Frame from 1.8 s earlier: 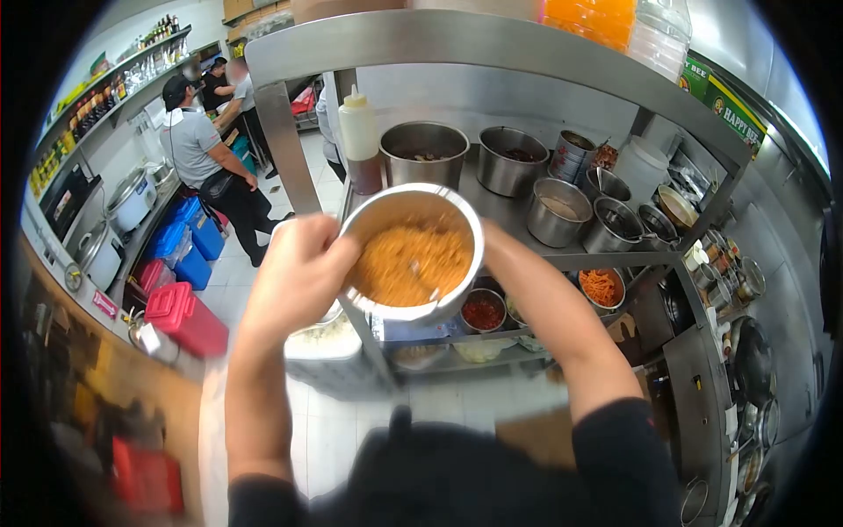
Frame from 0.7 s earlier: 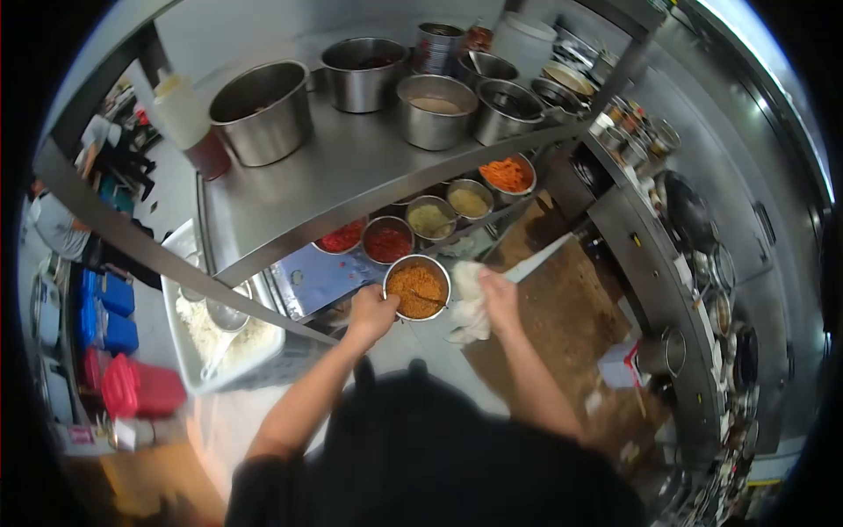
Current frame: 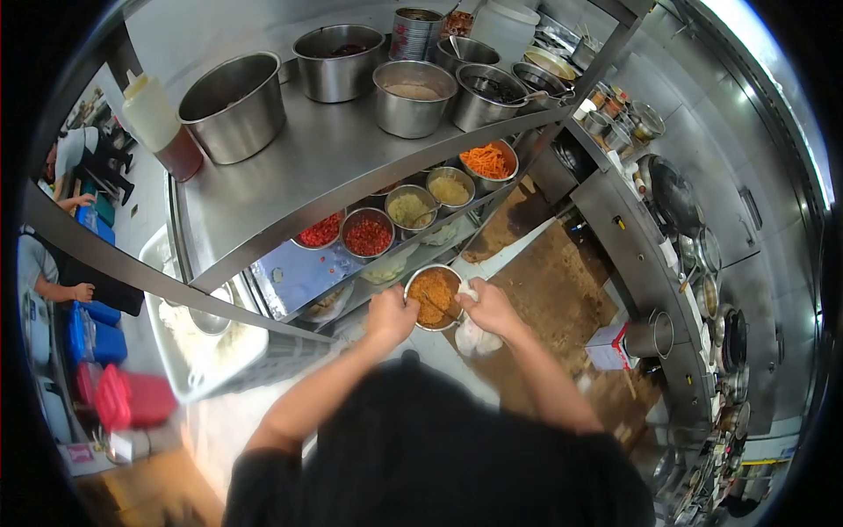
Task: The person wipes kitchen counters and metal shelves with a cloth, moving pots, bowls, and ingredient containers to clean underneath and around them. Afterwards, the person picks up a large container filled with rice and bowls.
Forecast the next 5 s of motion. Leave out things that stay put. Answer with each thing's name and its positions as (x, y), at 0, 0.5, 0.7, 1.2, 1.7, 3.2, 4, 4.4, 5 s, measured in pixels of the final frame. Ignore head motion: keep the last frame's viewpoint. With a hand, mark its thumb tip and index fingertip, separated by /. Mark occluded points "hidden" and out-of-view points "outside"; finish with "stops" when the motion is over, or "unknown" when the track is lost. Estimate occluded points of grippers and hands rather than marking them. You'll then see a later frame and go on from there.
white cloth: (476, 335) (493, 253) (487, 308) (532, 272) (480, 336) (509, 318) (552, 288) (520, 278) (507, 320)
steel pot of orange seasoning: (435, 296) (437, 314) (456, 266) (451, 299) (451, 291) (508, 247) (303, 142) stops
steel pot of beige seasoning: (414, 97) (414, 97) (414, 97) (414, 97) (414, 97) (414, 97) (414, 97) (414, 97) (496, 251)
left hand: (412, 299)/(401, 305) (429, 291)/(422, 284) (406, 268)/(399, 268) (431, 289)/(424, 283) (430, 298)/(422, 296) (489, 232)/(479, 239) (443, 103)/(393, 121) (402, 86)/(396, 101) (480, 272)/(466, 276)
right hand: (461, 297)/(469, 285) (452, 281)/(455, 273) (483, 262)/(492, 257) (472, 273)/(477, 265) (475, 288)/(485, 285) (532, 257)/(505, 246) (583, 276)/(565, 251) (554, 249)/(522, 225) (524, 279)/(529, 257)

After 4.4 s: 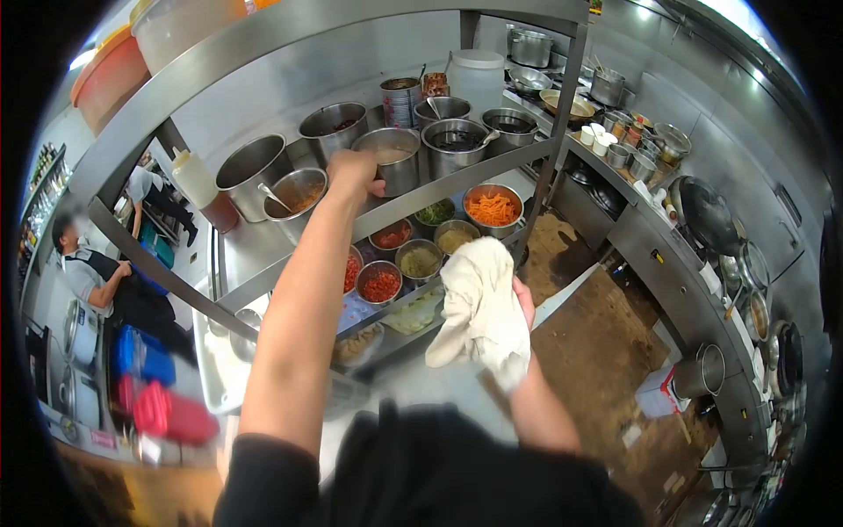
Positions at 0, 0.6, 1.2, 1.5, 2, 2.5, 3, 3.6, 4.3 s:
white cloth: (483, 310) (478, 352) (511, 354) (502, 371) (490, 362) (493, 273) (520, 315) (508, 242) (556, 196)
steel pot of beige seasoning: (390, 159) (474, 289) (486, 305) (476, 321) (475, 315) (478, 325) (320, 210) (244, 247) (228, 247)
left hand: (371, 152)/(371, 166) (448, 306)/(438, 311) (460, 309)/(439, 314) (452, 327)/(445, 330) (447, 324)/(440, 324) (439, 305)/(431, 308) (265, 236)/(269, 247) (207, 254)/(190, 251) (430, 134)/(425, 142)
right hand: (516, 278)/(483, 259) (491, 311)/(501, 291) (512, 304)/(518, 295) (497, 323)/(506, 313) (495, 313)/(503, 305) (514, 264)/(487, 264) (545, 279)/(512, 266) (533, 205)/(508, 196) (587, 168)/(558, 154)

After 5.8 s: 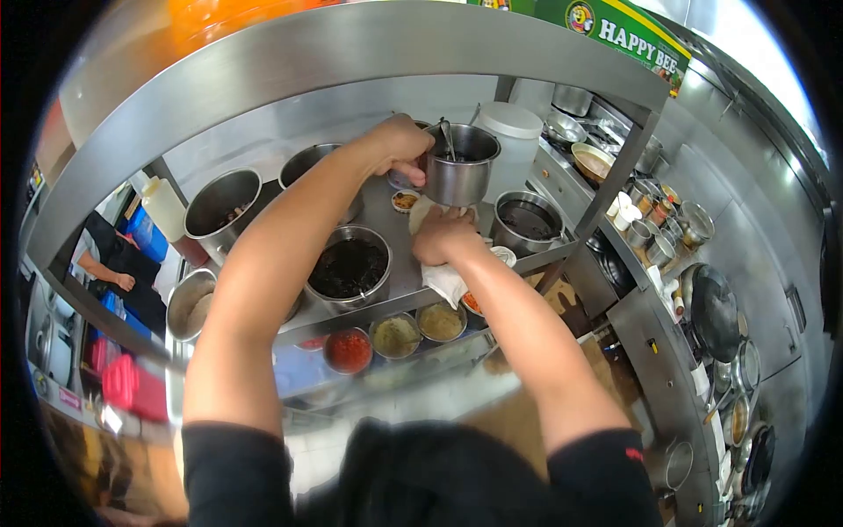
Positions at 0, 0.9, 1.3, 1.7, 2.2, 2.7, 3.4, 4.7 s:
white cloth: (443, 270) (445, 248) (434, 259) (446, 237) (434, 277) (615, 289) (645, 287) (497, 210)
steel pot of dark sauce with spoon: (460, 163) (399, 160) (401, 164) (407, 159) (415, 163) (429, 211) (418, 239) (418, 239)
steel pot of dark brown sauce with spoon: (526, 224) (526, 224) (526, 224) (526, 224) (526, 224) (526, 224) (529, 227) (478, 140)
left hand: (430, 145)/(427, 158) (365, 146)/(361, 158) (363, 149)/(362, 163) (369, 145)/(365, 156) (377, 147)/(376, 159) (397, 193)/(394, 199) (507, 205)/(493, 210) (447, 116)/(439, 127)
right hand: (425, 241)/(447, 206) (450, 213)/(463, 199) (439, 224)/(447, 212) (431, 218)/(450, 198) (429, 276)/(446, 268) (636, 273)/(615, 260) (666, 293)/(668, 261) (500, 185)/(506, 169)

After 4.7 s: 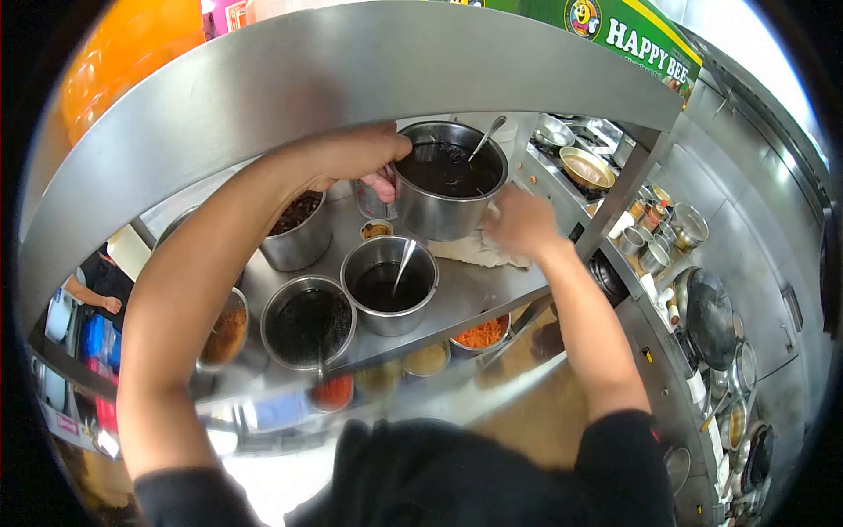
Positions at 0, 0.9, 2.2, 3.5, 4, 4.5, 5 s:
white cloth: (477, 248) (571, 299) (509, 360) (548, 295) (453, 378) (300, 322) (312, 364)
steel pot of orange seasoning: (224, 332) (224, 332) (224, 332) (224, 332) (224, 332) (218, 353) (244, 327)
steel pot of chunky black sauce: (308, 325) (308, 325) (308, 325) (361, 302) (444, 279) stops
steel pot of dark sauce with spoon: (390, 283) (390, 283) (423, 246) (427, 218) stops
steel pot of dark brown sauce with spoon: (448, 179) (489, 193) (501, 236) stops
left hand: (409, 151)/(402, 162) (452, 171)/(446, 184) (394, 220)/(378, 239) (320, 282)/(312, 289) (341, 250)/(318, 242) (191, 368)/(179, 387) (222, 340)/(210, 353)
right hand: (480, 219)/(487, 198) (594, 261)/(577, 266) (526, 354)/(529, 334) (548, 260)/(548, 270) (462, 382)/(459, 360) (295, 343)/(302, 322) (336, 409)/(352, 364)

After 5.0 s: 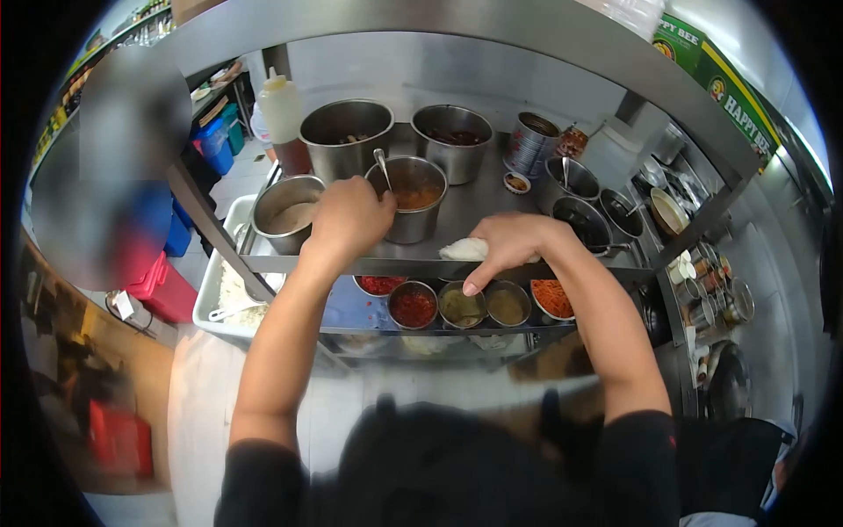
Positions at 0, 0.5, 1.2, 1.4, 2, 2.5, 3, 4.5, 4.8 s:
white cloth: (465, 249) (522, 268) (535, 303) (564, 338) (562, 375) (569, 300) (240, 278) (549, 295) (427, 277)
steel pot of orange seasoning: (410, 198) (379, 207) (379, 207) (379, 207) (379, 207) (380, 211) (306, 181) (345, 200) (428, 206)
steel pot of beige seasoning: (290, 213) (290, 213) (290, 183) (301, 139) (520, 196) (513, 187) stops
left hand: (392, 196)/(361, 209) (320, 167)/(296, 180) (254, 173)/(245, 185) (261, 131)/(251, 150) (501, 175)/(487, 192) (343, 195)/(340, 210) (243, 165)/(250, 183) (291, 183)/(291, 204) (389, 183)/(382, 198)
right hand: (479, 291)/(492, 265) (521, 282)/(523, 234) (534, 307)/(527, 280) (564, 344)/(559, 320) (560, 377)/(558, 361) (560, 314)/(580, 287) (262, 292)/(236, 276) (556, 297)/(564, 271) (413, 288)/(430, 268)

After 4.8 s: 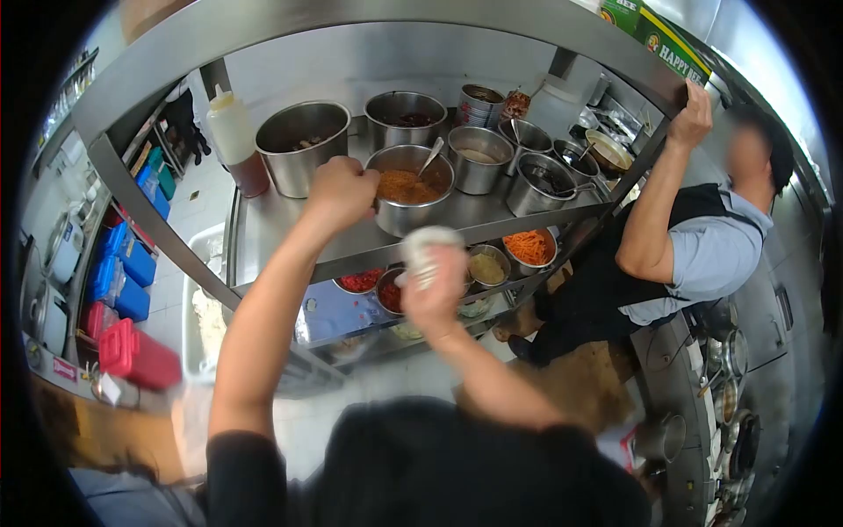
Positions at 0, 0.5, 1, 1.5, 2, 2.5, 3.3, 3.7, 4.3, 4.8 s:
white cloth: (428, 254) (434, 295) (207, 310) (191, 273) (302, 359) (283, 298) (283, 263) (316, 301) (260, 276) (274, 309)
steel pot of orange seasoning: (410, 188) (455, 201) stops
left hand: (372, 174)/(365, 190) (345, 243)/(337, 219) (275, 428)/(268, 422) (246, 427)/(245, 423) (223, 377)/(209, 383) (207, 367)/(198, 380) (195, 363)/(186, 374) stops
right hand: (415, 269)/(430, 245) (450, 301)/(454, 269) (217, 319)/(197, 296) (201, 281)/(198, 264) (311, 339)/(299, 334) (273, 293)/(273, 282) (278, 264)/(284, 257) (321, 295)/(320, 284) (269, 277)/(265, 265) (273, 337)/(279, 336)

